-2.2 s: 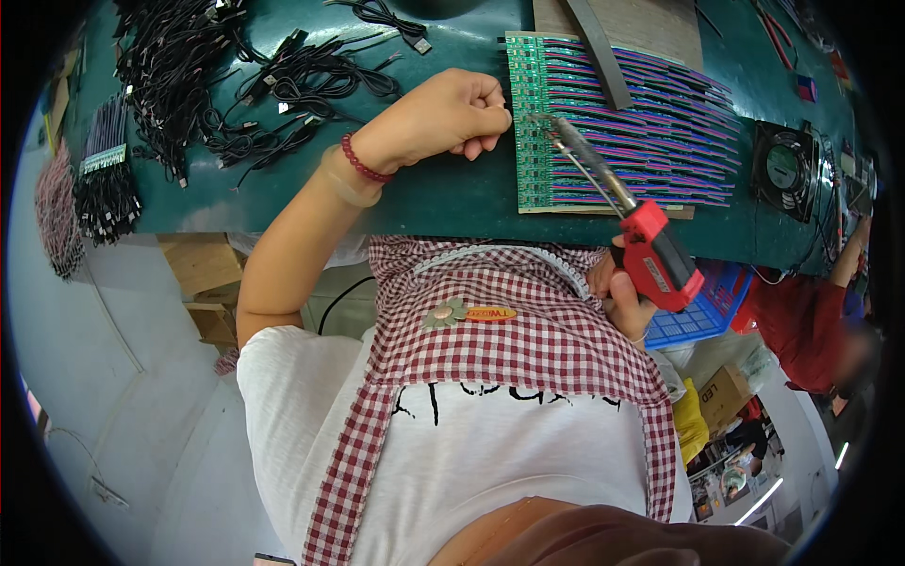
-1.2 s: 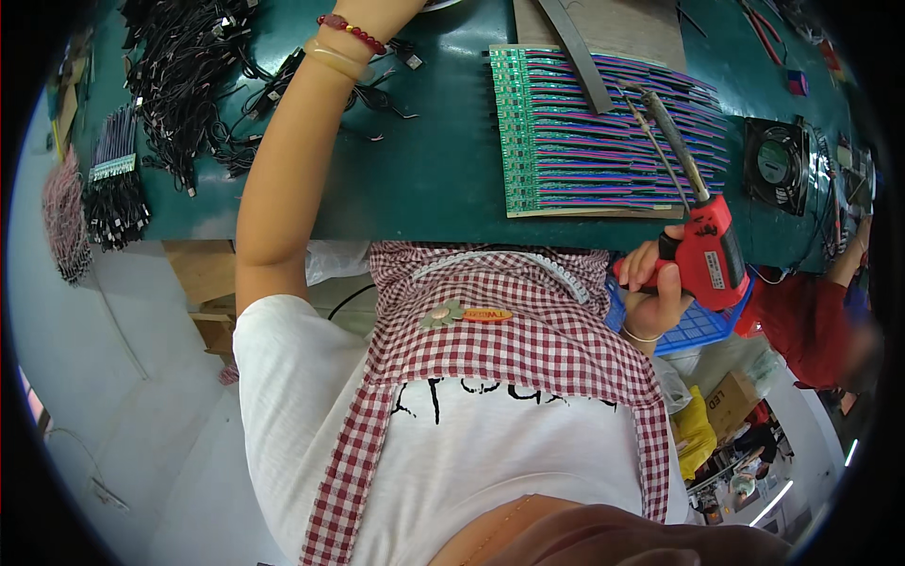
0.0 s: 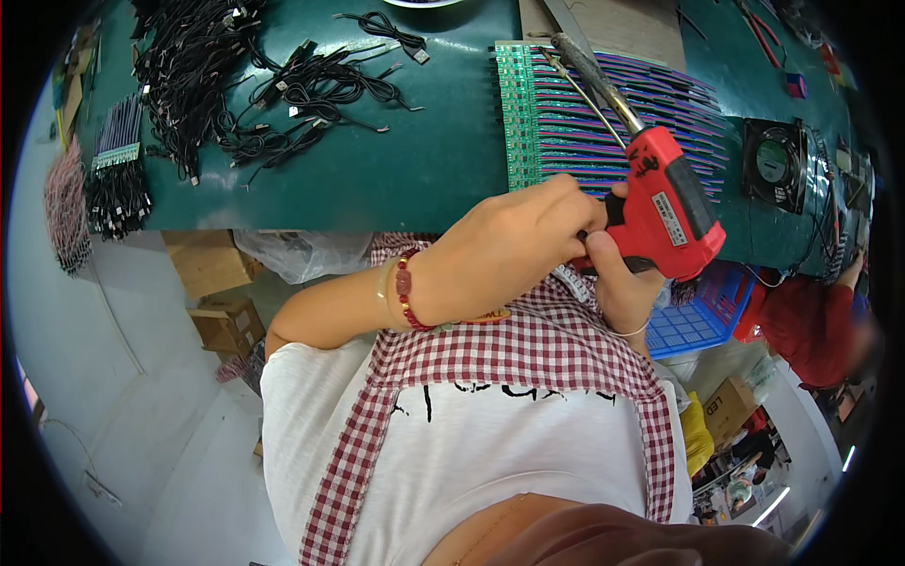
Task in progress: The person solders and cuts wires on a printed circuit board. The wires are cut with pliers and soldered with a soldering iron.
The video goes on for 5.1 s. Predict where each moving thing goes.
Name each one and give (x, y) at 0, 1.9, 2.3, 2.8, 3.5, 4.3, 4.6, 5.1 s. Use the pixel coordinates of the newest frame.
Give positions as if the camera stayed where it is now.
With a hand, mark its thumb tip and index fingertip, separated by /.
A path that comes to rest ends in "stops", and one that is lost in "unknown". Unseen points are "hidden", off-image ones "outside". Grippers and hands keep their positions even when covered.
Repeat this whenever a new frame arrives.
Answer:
red soldering gun: (659, 181) (633, 241) (629, 243) (646, 238) (695, 239) (717, 224) (726, 216) (653, 184)
right hand: (597, 230)/(621, 188) (605, 276)/(606, 243) (597, 276)/(602, 244) (619, 275)/(616, 235) (665, 270)/(659, 229) (686, 251)/(677, 210) (691, 245)/(683, 202) (573, 243)/(600, 182)

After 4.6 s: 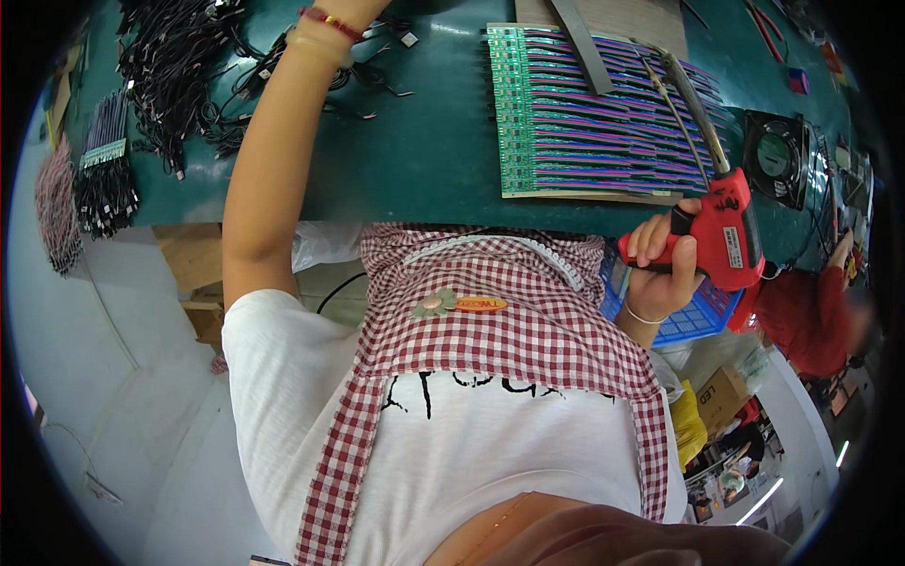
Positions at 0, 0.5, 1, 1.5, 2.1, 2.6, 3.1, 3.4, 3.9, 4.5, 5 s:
red soldering gun: (727, 212) (654, 175) (609, 163) (665, 211) (628, 238) (626, 245) (628, 244) (644, 246) (666, 242) (697, 232) (706, 216)
small black component: hidden (569, 218) (539, 218) (523, 174) (505, 130) (505, 131) (505, 131) hidden hidden hidden hidden
left hand: outside (566, 231)/(555, 201) (523, 212)/(527, 203) (497, 129)/(490, 139) (498, 130)/(488, 139) (499, 130)/(489, 140) (500, 131)/(489, 139) (500, 131)/(490, 139) (484, 113)/(472, 119) outside outside
right hand: (690, 239)/(684, 195) (570, 232)/(600, 171) (542, 216)/(553, 189) (619, 244)/(630, 203) (593, 270)/(604, 238) (585, 280)/(589, 259) (586, 278)/(590, 262) (596, 276)/(607, 243) (622, 269)/(631, 231) (654, 254)/(661, 216) (661, 244)/(666, 200)

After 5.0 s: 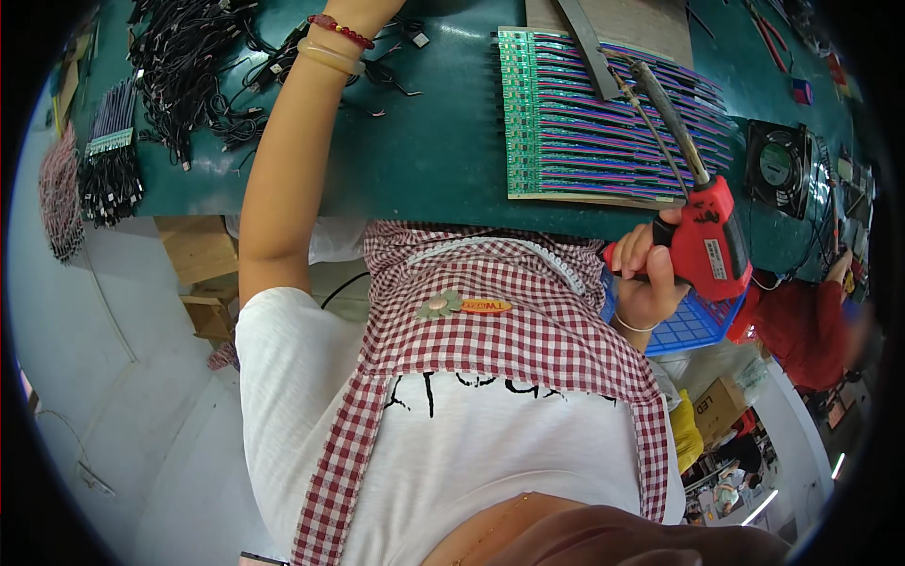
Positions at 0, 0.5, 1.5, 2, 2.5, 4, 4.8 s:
red soldering gun: (708, 221) (720, 219) (613, 178) (648, 244) (630, 257) (637, 259) (647, 256)
left hand: outside outside (535, 222)/(528, 221) (504, 149)/(489, 157) stops
right hand: (663, 249)/(668, 204) (671, 244)/(674, 198) (551, 229)/(575, 179) (611, 274)/(618, 235) (592, 288)/(594, 273) (599, 289)/(600, 275) (607, 288)/(613, 256)

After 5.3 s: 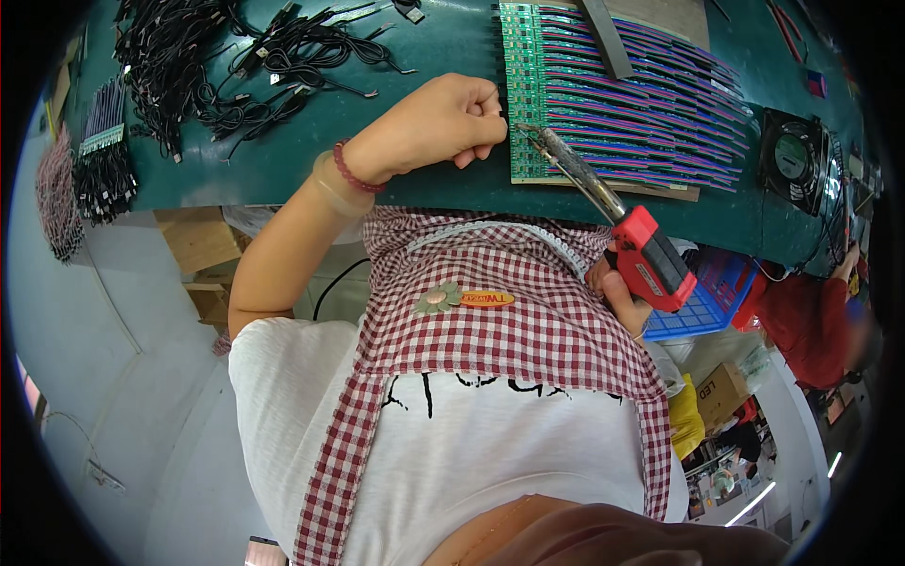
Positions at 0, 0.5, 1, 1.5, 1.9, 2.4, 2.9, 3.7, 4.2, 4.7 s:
red soldering gun: (641, 243) (648, 247) (710, 236) (740, 221) (746, 207) (646, 137) (649, 137) (700, 205) (655, 249) (643, 247)
small black component: hidden hidden hidden hidden hidden (555, 181) (584, 181) hidden hidden (513, 133)
left hand: (504, 131)/(489, 131) (505, 130)/(487, 132) (487, 110)/(468, 120) outside outside (545, 177)/(545, 170) (566, 194)/(563, 179) (485, 140)/(483, 147) (507, 137)/(495, 147) (511, 136)/(492, 146)
right hand: (598, 277)/(602, 260) (605, 278)/(612, 245) (674, 266)/(669, 225) (718, 242)/(709, 202) (713, 233)/(709, 189) (572, 191)/(603, 137) (586, 190)/(588, 178) (634, 234)/(639, 201) (628, 284)/(625, 241) (611, 279)/(613, 243)

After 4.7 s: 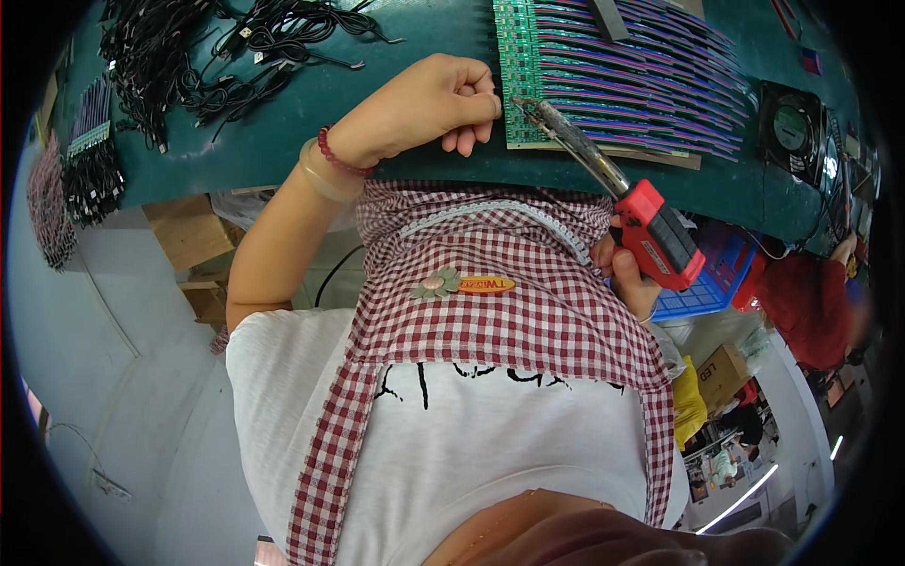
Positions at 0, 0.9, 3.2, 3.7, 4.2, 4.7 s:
red soldering gun: (645, 219) (642, 227) (642, 92) (600, 108) (680, 201) (642, 230)
small black component: hidden hidden (548, 149) (534, 164) (519, 141) (506, 122)
left hand: (503, 104)/(484, 116) (502, 107)/(486, 116) (539, 152)/(549, 132) (516, 158)/(515, 152) (497, 113)/(491, 129) (498, 120)/(489, 134)
right hand: (614, 253)/(614, 216) (607, 261)/(607, 226) (564, 153)/(570, 137) (551, 170)/(562, 150) (633, 232)/(645, 190) (606, 263)/(616, 222)

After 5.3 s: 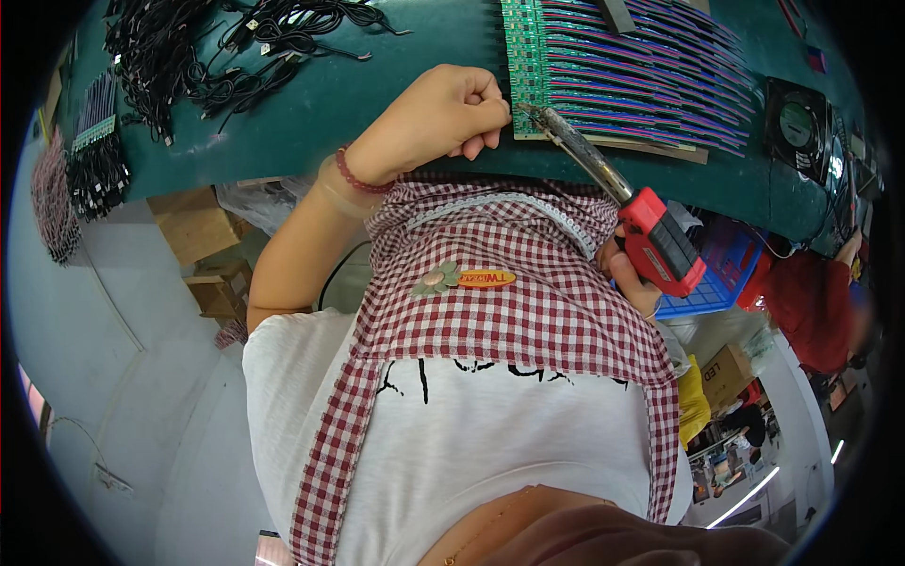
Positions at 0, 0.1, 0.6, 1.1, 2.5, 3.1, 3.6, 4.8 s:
red soldering gun: (648, 228) (646, 228) (648, 227) (665, 232) (748, 208) (729, 115) (665, 98) (651, 233)
small black component: hidden hidden hidden hidden hidden (583, 52) (586, 154) (512, 124)
left hand: (506, 110)/(498, 122) (508, 111)/(499, 122) (509, 111)/(496, 122) (510, 112)/(496, 123) outside (584, 49)/(573, 57) (576, 153)/(567, 140) (509, 124)/(497, 130)
right hand: (605, 258)/(609, 241) (604, 259)/(607, 241) (605, 261)/(610, 244) (623, 263)/(633, 220) (707, 231)/(708, 184) (653, 142)/(675, 102) (599, 161)/(608, 139) (612, 265)/(614, 253)

